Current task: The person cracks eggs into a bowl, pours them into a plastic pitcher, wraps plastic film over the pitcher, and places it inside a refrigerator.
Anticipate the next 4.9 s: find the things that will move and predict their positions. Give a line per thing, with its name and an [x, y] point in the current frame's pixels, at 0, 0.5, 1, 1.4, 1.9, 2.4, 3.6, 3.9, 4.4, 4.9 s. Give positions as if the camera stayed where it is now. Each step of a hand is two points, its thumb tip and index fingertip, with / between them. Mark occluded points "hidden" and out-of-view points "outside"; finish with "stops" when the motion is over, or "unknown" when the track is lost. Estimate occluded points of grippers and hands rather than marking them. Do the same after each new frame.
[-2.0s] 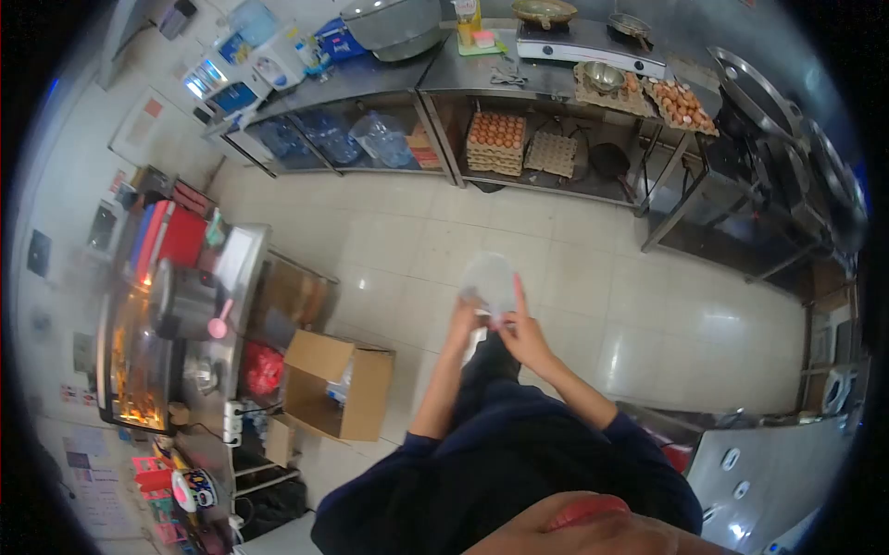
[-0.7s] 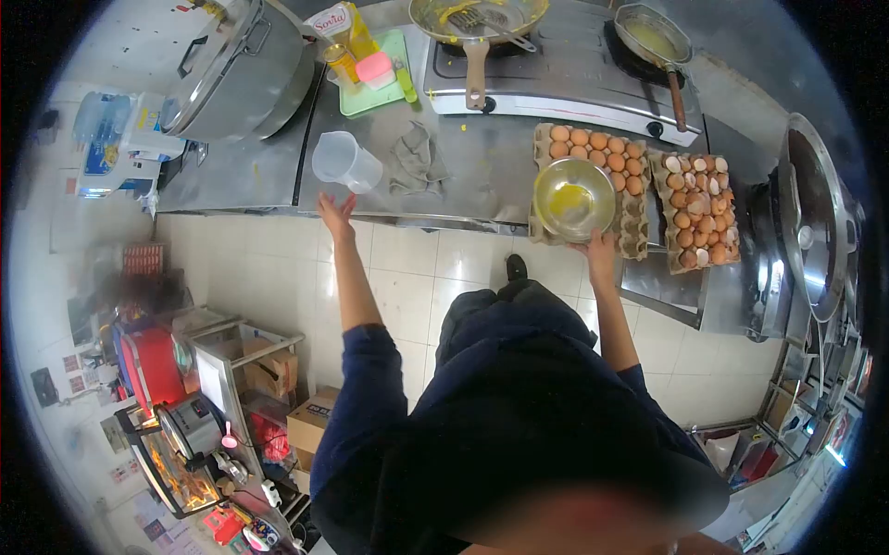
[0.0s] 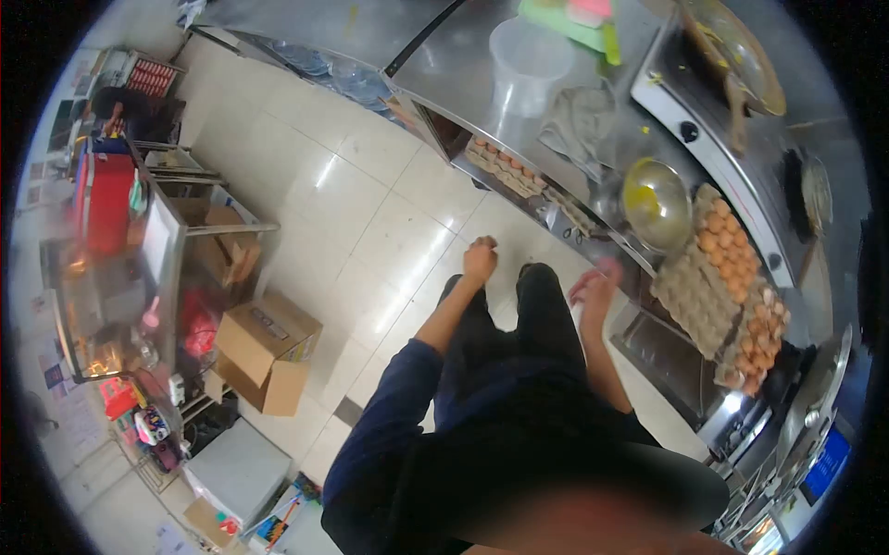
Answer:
brown egg: hidden hidden hidden hidden hidden [531, 183] [624, 293] [654, 292] [696, 291] [729, 289]
left hand: [494, 251]/[494, 242] [541, 191]/[547, 176] [539, 189]/[549, 180] [546, 162]/[546, 153] [566, 149]/[566, 141] [533, 188]/[524, 176] [616, 303]/[630, 278] [721, 285]/[724, 271] [712, 276]/[721, 251] [737, 293]/[728, 282]
right hand: [592, 269]/[601, 256] [554, 180]/[544, 166] [562, 163]/[570, 147] [553, 166]/[560, 151] [598, 156]/[596, 155] [567, 135]/[573, 130] [677, 349]/[663, 330] [718, 294]/[729, 290] [729, 301]/[743, 287] [739, 317]/[752, 303]

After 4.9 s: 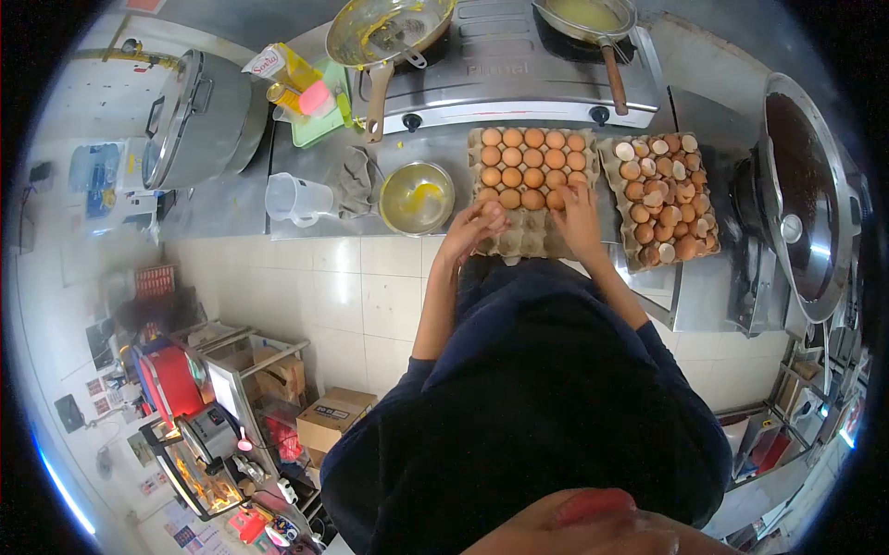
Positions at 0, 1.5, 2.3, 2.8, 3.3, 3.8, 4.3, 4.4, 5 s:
brown egg: [492, 211] [390, 195] [378, 197] [381, 201] [372, 198] [429, 208] [459, 205] [459, 204] [431, 209]
brown egg: [556, 200] [393, 186] [407, 191] [407, 190] [398, 185] [545, 231] [558, 239] [561, 240] [575, 249]
brown egg: [533, 200] [533, 200] [533, 200] [533, 200] [533, 200] hidden hidden hidden [444, 193]
left hand: [494, 210]/[497, 203] [381, 184]/[398, 192] [391, 204]/[393, 188] [395, 205]/[393, 186] [388, 200]/[384, 173] [449, 220]/[451, 185] [457, 204]/[468, 186] [454, 206]/[462, 186] [413, 204]/[431, 201]
right hand: [559, 211]/[560, 188] [388, 199]/[380, 177] [398, 202]/[406, 182] [402, 202]/[407, 179] [401, 198]/[397, 176] [521, 231]/[539, 217] [547, 207]/[567, 195] [547, 204]/[567, 193] [433, 213]/[424, 189]

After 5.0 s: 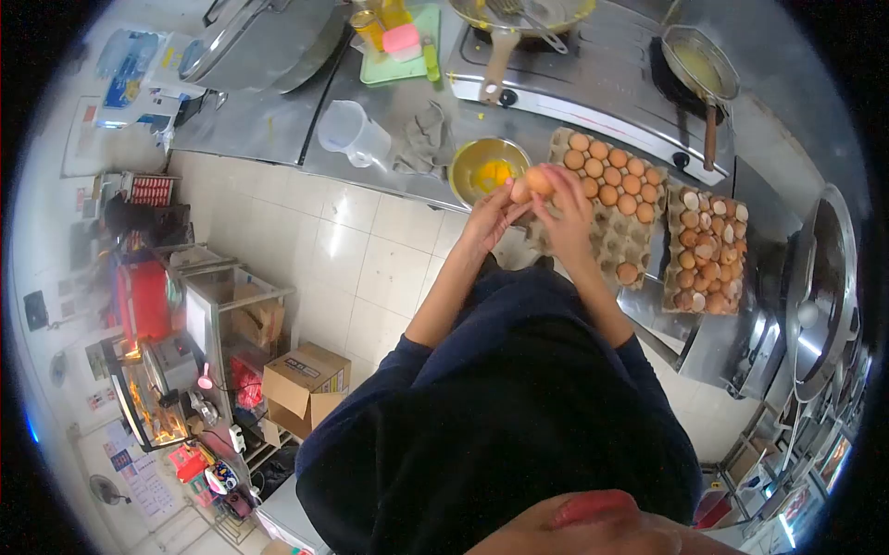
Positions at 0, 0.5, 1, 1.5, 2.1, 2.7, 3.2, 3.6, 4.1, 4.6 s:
brown egg: [521, 191] [466, 174] [452, 172] [461, 176] [519, 202] [489, 164] [476, 164] [475, 165] [450, 154] [459, 163]
brown egg: [539, 180] [503, 174] [483, 174] [486, 173] [575, 213] [611, 264] stops
brown egg: [579, 205] [579, 205] [579, 205] [579, 205] [579, 205] [582, 206] [486, 159] [493, 155] [477, 158] [477, 161]
left hand: [506, 180]/[522, 184] [471, 167]/[479, 160] [469, 181]/[466, 169] [473, 182]/[472, 162] [538, 217]/[545, 179] [488, 168]/[493, 154] [469, 153]/[485, 167] [467, 153]/[479, 163] [470, 165]/[472, 150] [472, 173]/[467, 150]
right hand: [537, 197]/[544, 170] [506, 167]/[507, 161] [473, 181]/[488, 165] [484, 181]/[496, 161] [554, 216]/[572, 208] [580, 218]/[587, 193] [494, 175]/[504, 140] [485, 167]/[501, 137] [477, 166]/[486, 154] [479, 173]/[489, 152]

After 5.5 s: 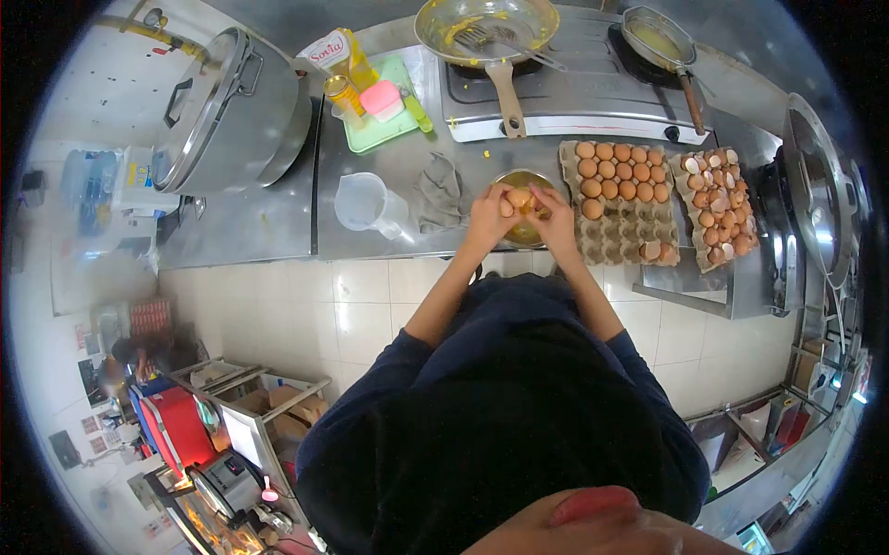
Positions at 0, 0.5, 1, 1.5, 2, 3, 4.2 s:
brown egg: [506, 208] [526, 208] [522, 204] [505, 199] [516, 205] [516, 195] [615, 250]
brown egg: [520, 198] [555, 199] [634, 250] stops
brown egg: [592, 208] [592, 208] [592, 208] [591, 208] [541, 191] [542, 205] hidden
left hand: [518, 210]/[510, 189] [547, 210]/[548, 178] [545, 198]/[538, 183] [507, 200]/[510, 190] [503, 197]/[520, 203] [513, 208]/[509, 174] [608, 213]/[606, 185]
right hand: [531, 211]/[532, 186] [559, 215]/[566, 190] [633, 244]/[652, 233] [587, 211]/[596, 189] [538, 206]/[544, 178] [524, 205]/[532, 191] [674, 259]/[682, 252]

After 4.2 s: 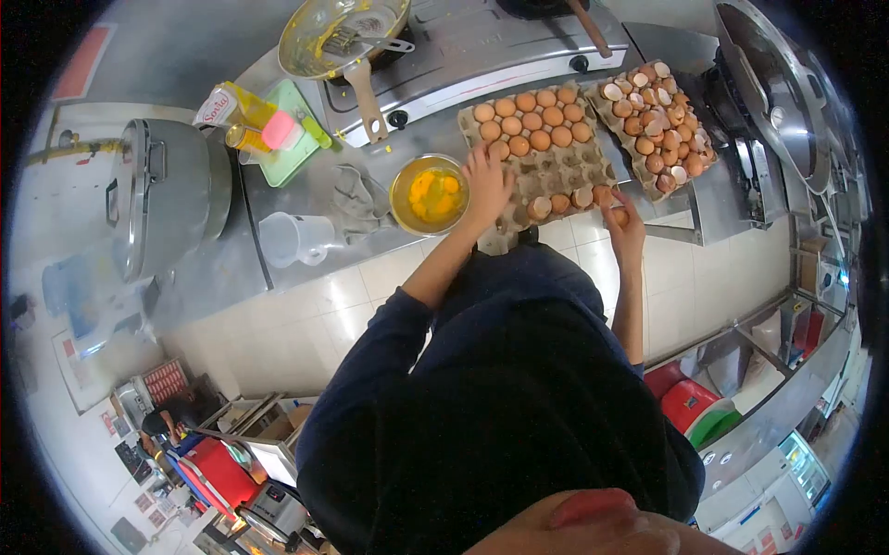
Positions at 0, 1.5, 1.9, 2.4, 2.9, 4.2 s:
brown egg: [499, 150] [432, 179] [423, 184] [426, 181] [431, 179] [517, 215]
left hand: [516, 174]/[504, 147] [387, 200]/[394, 185] [405, 205]/[397, 189] [414, 199]/[400, 188] [408, 198]/[400, 184] [392, 195]/[394, 182]
right hand: [604, 205]/[613, 194] [420, 188]/[419, 180] [413, 203]/[417, 182] [420, 195]/[419, 173] [429, 193]/[426, 169] [516, 224]/[521, 201]

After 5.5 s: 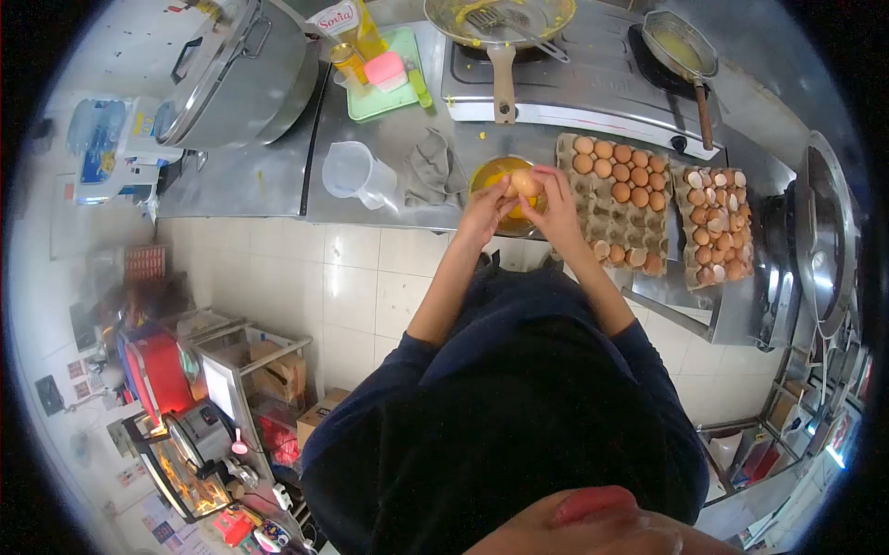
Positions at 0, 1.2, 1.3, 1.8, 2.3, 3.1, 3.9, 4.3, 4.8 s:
brown egg: [506, 190] [483, 184] [482, 184] [507, 176] [536, 188] [466, 231] [500, 282] [442, 336] [448, 340]
brown egg: [525, 182] [507, 180] [506, 180] [531, 181] [578, 219] [578, 226] [578, 226] [578, 226] hidden
brown egg: [621, 191] [621, 191] [621, 191] [621, 191] [621, 191] [621, 191] [509, 270] [459, 328] [456, 339]
left hand: [502, 177]/[512, 179] [497, 191]/[491, 175] [496, 190]/[491, 176] [525, 182]/[521, 165] [561, 202]/[553, 178] [468, 229]/[465, 213] [489, 270]/[503, 256] [447, 335]/[444, 320] [451, 340]/[448, 337]
right hand: [527, 192]/[539, 172] [507, 193]/[520, 173] [508, 194]/[519, 172] [541, 195]/[542, 180] [587, 228]/[591, 207] [627, 204]/[625, 177] [525, 281]/[513, 257] [458, 336]/[460, 316] [500, 279]/[510, 267]

